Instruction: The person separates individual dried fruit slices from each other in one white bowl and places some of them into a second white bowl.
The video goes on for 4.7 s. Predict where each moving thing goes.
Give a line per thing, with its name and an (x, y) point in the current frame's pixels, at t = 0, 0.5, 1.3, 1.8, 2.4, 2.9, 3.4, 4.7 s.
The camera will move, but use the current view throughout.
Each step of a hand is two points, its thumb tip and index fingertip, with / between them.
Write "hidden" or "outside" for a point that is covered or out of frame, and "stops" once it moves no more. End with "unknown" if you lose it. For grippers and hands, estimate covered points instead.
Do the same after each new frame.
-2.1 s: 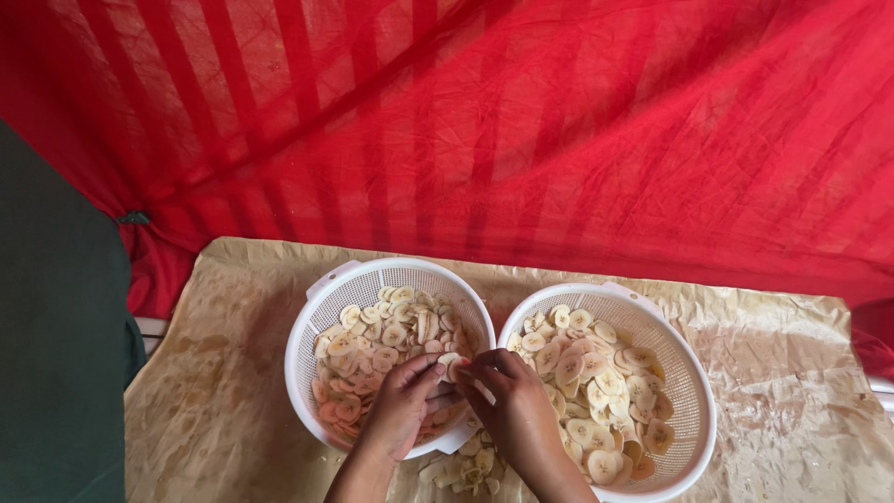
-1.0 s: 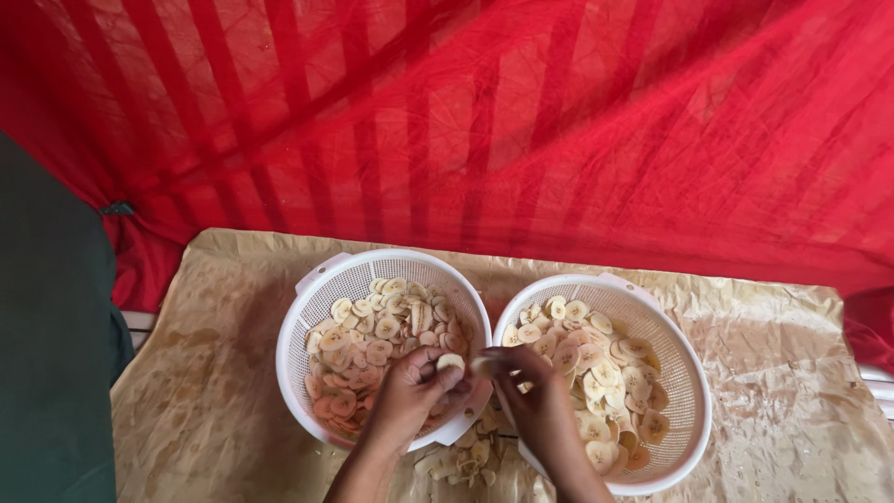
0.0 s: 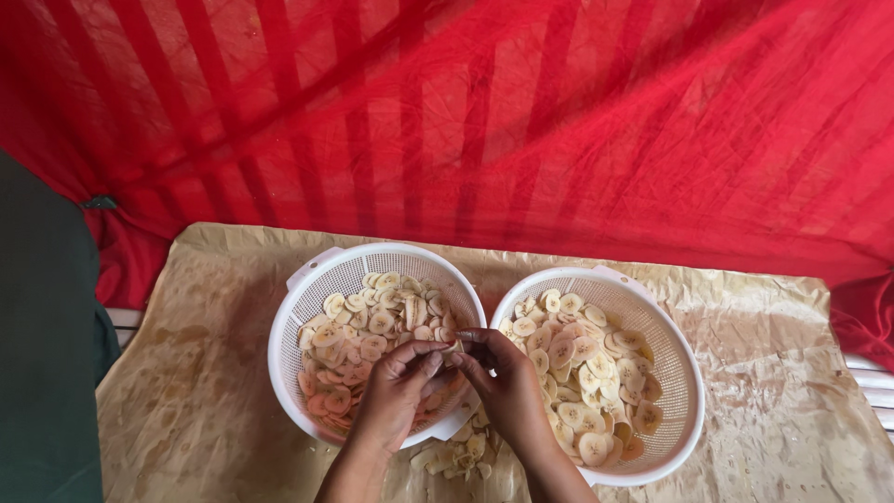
small stack of banana slices: (451, 349) (515, 351) hidden hidden hidden hidden hidden hidden
small stack of round banana slices: hidden hidden (397, 287) (480, 340) (484, 344) (472, 330) (480, 338) (511, 348)
left hand: (435, 357)/(447, 350) (509, 354)/(511, 339) (396, 279)/(397, 274) (472, 351)/(482, 333) (477, 358)/(482, 342) (460, 339)/(468, 326) (474, 350)/(477, 334) (502, 354)/(507, 343)
right hand: (456, 358)/(460, 339) (565, 340)/(562, 334) (538, 357)/(532, 348) (484, 346)/(485, 329) (494, 344)/(490, 337) (538, 326)/(533, 314) (486, 345)/(482, 329) (527, 354)/(526, 344)

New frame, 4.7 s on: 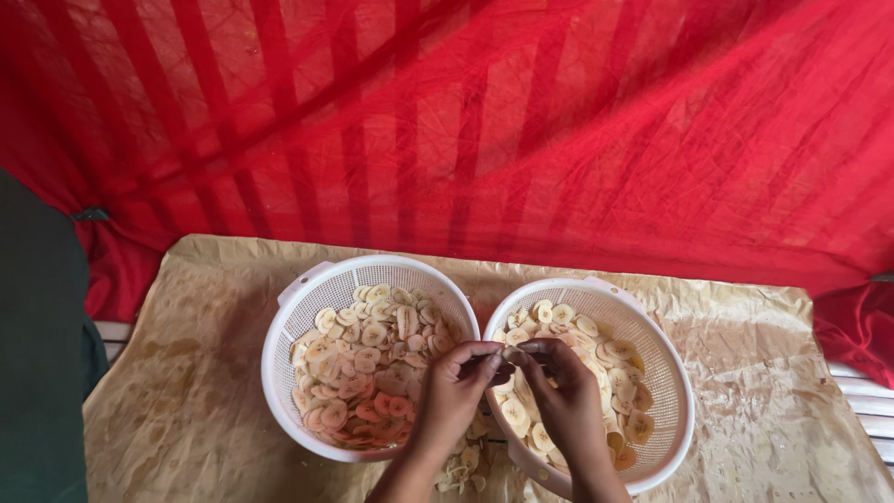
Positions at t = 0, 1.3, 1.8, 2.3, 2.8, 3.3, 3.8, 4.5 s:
small stack of round banana slices: (504, 355) (486, 353) hidden hidden hidden hidden hidden hidden
bunch of long banana slices: hidden hidden hidden hidden hidden (402, 322) (386, 307) (484, 320)
left hand: (496, 362)/(501, 351) (485, 350)/(485, 346) (404, 339)/(428, 326) (415, 341)/(433, 328) (463, 340)/(463, 342) (406, 328)/(404, 308) (383, 313)/(390, 307) (475, 323)/(475, 314)
right hand: (521, 361)/(519, 351) (496, 364)/(494, 342) (595, 342)/(590, 326) (506, 368)/(498, 354) (487, 361)/(490, 340) (564, 343)/(555, 329) (522, 354)/(514, 342) (540, 359)/(531, 341)

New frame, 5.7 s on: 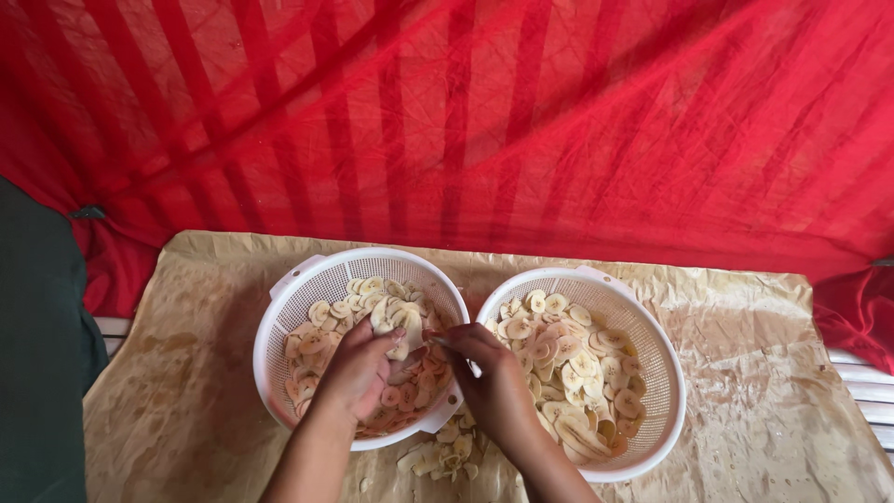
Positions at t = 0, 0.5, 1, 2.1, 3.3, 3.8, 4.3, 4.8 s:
bunch of long banana slices: (400, 327) (409, 338) (408, 334) (415, 341) (419, 347) (436, 345) (420, 341) (435, 360)
long banana slice: hidden hidden hidden hidden hidden hidden (492, 339) (550, 354)
left hand: (400, 335)/(406, 316) (385, 330)/(417, 310) (416, 355)/(407, 315) (408, 355)/(414, 324) (400, 353)/(412, 328) (428, 366)/(432, 333) (399, 348)/(399, 328) (430, 373)/(430, 344)
right hand: (448, 352)/(437, 338) (410, 375)/(417, 348) (437, 365)/(430, 351) (460, 342)/(461, 335) (548, 350)/(553, 317) (441, 346)/(441, 336) (511, 343)/(507, 326) (451, 371)/(448, 349)

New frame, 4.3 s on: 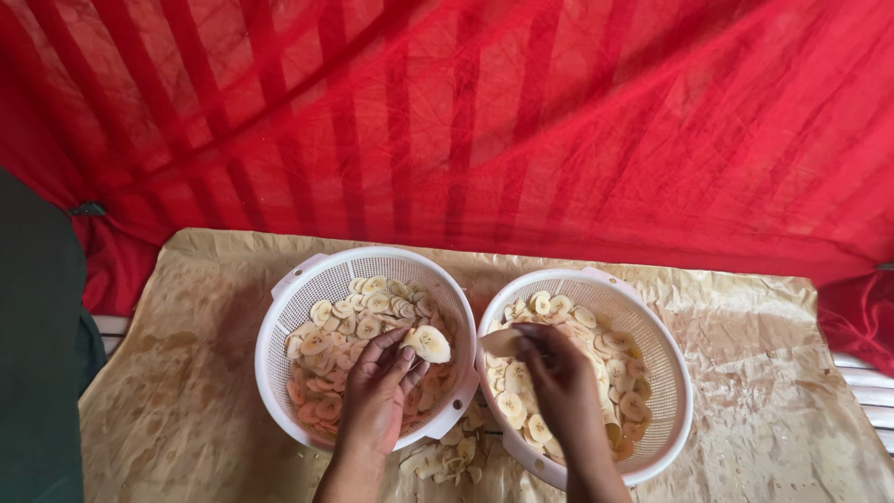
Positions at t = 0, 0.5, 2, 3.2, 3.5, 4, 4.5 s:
bunch of long banana slices: (427, 344) (444, 363) (460, 363) hidden hidden hidden hidden
long banana slice: (501, 342) (562, 359) hidden hidden hidden hidden hidden
small clump of banana slices: hidden hidden hidden hidden hidden (443, 349) (463, 362)
left hand: (406, 351)/(406, 330) (438, 376)/(437, 347) (446, 363)/(452, 358) (382, 338)/(412, 317) (385, 322)/(400, 312) (436, 347)/(448, 341) (463, 371)/(463, 348)
right hand: (520, 347)/(516, 330) (460, 375)/(457, 352) (532, 349)/(523, 343) (588, 359)/(579, 354) (558, 371)/(550, 366) (476, 349)/(473, 333) (475, 362)/(469, 362)

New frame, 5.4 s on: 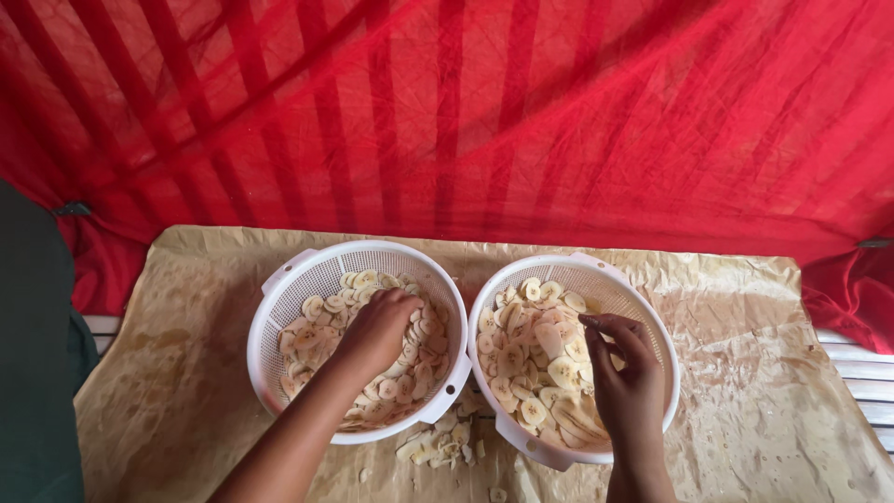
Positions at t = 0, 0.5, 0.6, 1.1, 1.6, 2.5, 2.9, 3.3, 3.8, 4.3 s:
handful of banana slices: hidden hidden hidden (424, 313) (391, 321) (408, 339) (410, 339) (417, 345) (413, 353) (406, 349)
left hand: (393, 318)/(418, 296) (399, 325)/(431, 320) (404, 332)/(436, 330) (415, 329)/(424, 325) (402, 344)/(406, 331) (389, 345)/(403, 326) (396, 347)/(406, 330) (395, 346)/(403, 327) (395, 347)/(411, 326) (409, 350)/(412, 331)
right hand: (590, 331)/(586, 318) (559, 342)/(553, 329) (553, 345)/(548, 329) (522, 350)/(516, 335) (398, 336)/(397, 312) (479, 328)/(481, 306) (429, 353)/(425, 336) (535, 321)/(530, 304) (440, 342)/(439, 335) (433, 344)/(431, 339)

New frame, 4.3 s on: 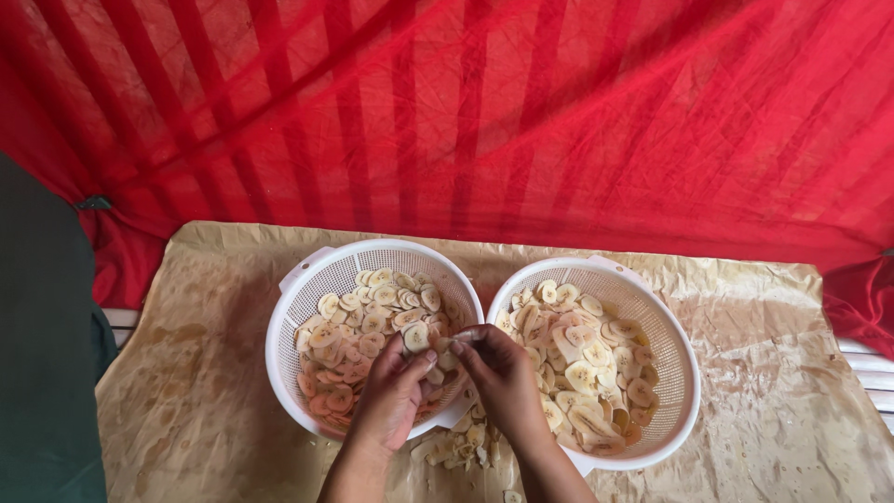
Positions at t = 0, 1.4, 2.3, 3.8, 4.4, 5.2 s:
handful of banana slices: (427, 349) (436, 350) (438, 358) (439, 366) stops
left hand: (431, 350)/(433, 331) (443, 368)/(435, 335) (432, 358)/(444, 338) (438, 352)/(448, 355) (441, 356)/(455, 353) (445, 359)/(455, 362)
right hand: (456, 345)/(453, 340) (575, 312)/(570, 302) (489, 352)/(483, 331) (475, 354)/(466, 330) (459, 365)/(450, 339) (535, 323)/(524, 333)

